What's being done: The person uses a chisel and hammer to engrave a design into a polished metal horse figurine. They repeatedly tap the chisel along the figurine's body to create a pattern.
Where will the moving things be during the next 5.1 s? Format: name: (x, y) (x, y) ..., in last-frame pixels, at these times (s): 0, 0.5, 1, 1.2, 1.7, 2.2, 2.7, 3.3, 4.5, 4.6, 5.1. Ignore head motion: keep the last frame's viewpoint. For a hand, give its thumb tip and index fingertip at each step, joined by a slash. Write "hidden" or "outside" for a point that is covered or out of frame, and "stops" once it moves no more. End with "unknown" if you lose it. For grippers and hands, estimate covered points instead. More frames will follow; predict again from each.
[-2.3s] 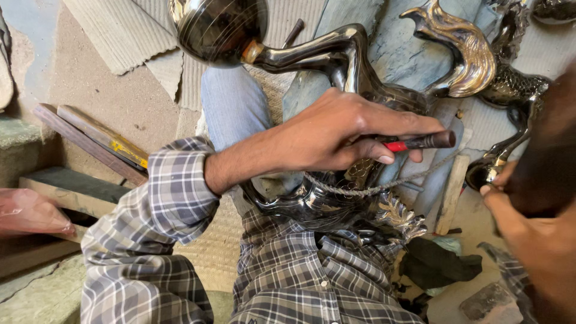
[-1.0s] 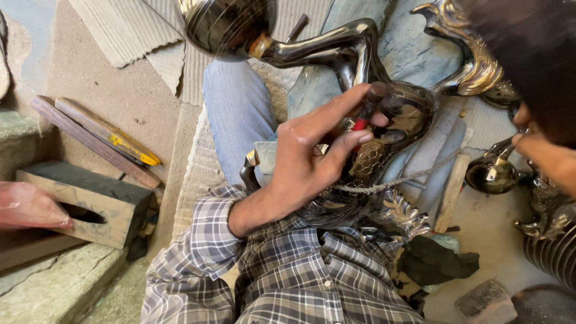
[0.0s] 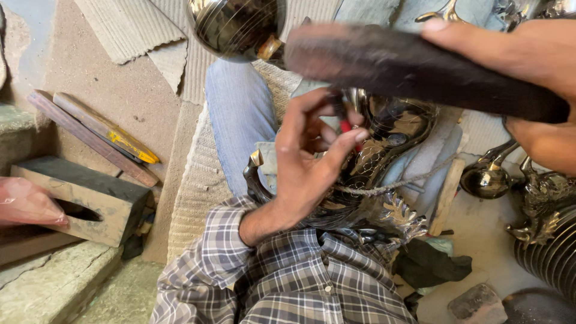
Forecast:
metal chisel with red band: (344, 119) (390, 127) (410, 149) (410, 158) (406, 163) (377, 133) (341, 132) (336, 131) (411, 163) (412, 171) (405, 201)
dark wooden mallet bar: (423, 72) (565, 128) (486, 148) (496, 158) (541, 171) (459, 108) (483, 58) (415, 101) (486, 161) (529, 186) (483, 251)
left hand: (360, 133)/(340, 95) (383, 146)/(396, 101) (398, 163)/(432, 134) (393, 166)/(431, 145) (386, 164)/(426, 149) (366, 143)/(385, 109) (350, 146)/(339, 108) (353, 142)/(332, 114) (390, 169)/(436, 151) (387, 170)/(437, 163) (378, 184)/(441, 199)
right hand: (530, 103)/(465, 47) (508, 158)/(524, 112) (484, 197)/(526, 154) (480, 203)/(525, 169) (480, 202)/(493, 188) (505, 159)/(502, 124) (528, 119)/(463, 71) (529, 122)/(449, 71) (478, 209)/(495, 189) (472, 212)/(497, 190) (452, 221)/(490, 219)

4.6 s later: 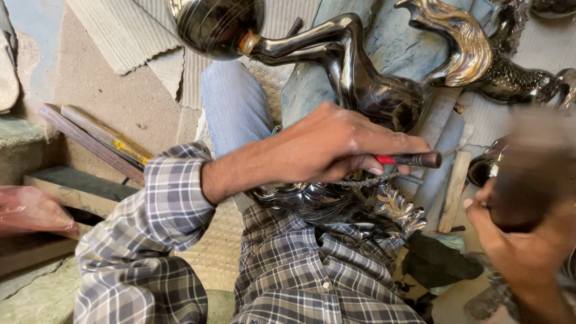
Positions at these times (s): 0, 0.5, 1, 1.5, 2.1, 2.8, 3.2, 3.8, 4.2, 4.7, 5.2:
metal chisel with red band: (402, 159) (395, 190) (384, 141) (361, 134) (331, 149) (342, 135) (372, 134) (398, 157) (403, 185) (402, 159) (317, 143)
dark wooden mallet bar: (531, 171) (488, 242) (489, 157) (457, 113) (423, 116) (443, 65) (515, 72) (535, 211) (497, 208) (487, 202) (456, 155)
left hand: (378, 160)/(426, 150) (369, 175)/(431, 185) (369, 155)/(397, 122) (354, 142)/(365, 108) (341, 152)/(323, 128) (351, 147)/(338, 117) (363, 146)/(374, 116) (379, 165)/(418, 139) (373, 176)/(427, 180) (369, 156)/(417, 159) (287, 151)/(305, 143)
right hand: (473, 202)/(497, 177) (454, 214)/(491, 208) (478, 191)/(527, 173) (495, 162)/(500, 154) (540, 123)/(466, 96) (519, 130)/(483, 74) (500, 151)/(491, 109) (492, 204)/(512, 202) (454, 210)/(503, 200) (444, 205)/(504, 201) (427, 166)/(454, 148)

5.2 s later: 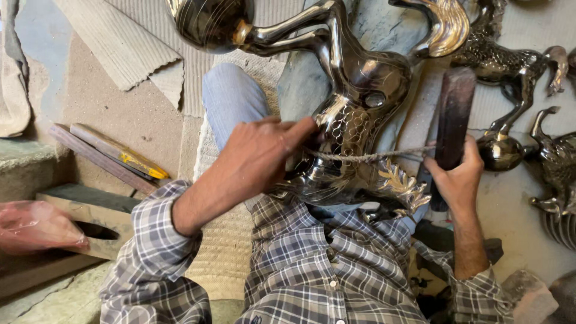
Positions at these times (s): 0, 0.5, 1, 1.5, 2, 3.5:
metal chisel with red band: (315, 129) (297, 70) (342, 112) (355, 105) (356, 120) (338, 118)
dark wooden mallet bar: (453, 131) (528, 111) (505, 156) (513, 96) (419, 85) (399, 57)
thin grey rope: (369, 157) (381, 114) (391, 118) stops
left hand: (287, 139)/(303, 129) (260, 78)/(285, 61) (353, 126)/(345, 87) (361, 125)/(357, 84) (357, 128)/(359, 96) (349, 130)/(335, 106)
right hand: (426, 146)/(450, 124) (489, 115)/(535, 94) (450, 151)/(485, 137) (471, 151)/(485, 141) (489, 116)/(472, 78) (499, 100)/(453, 50)

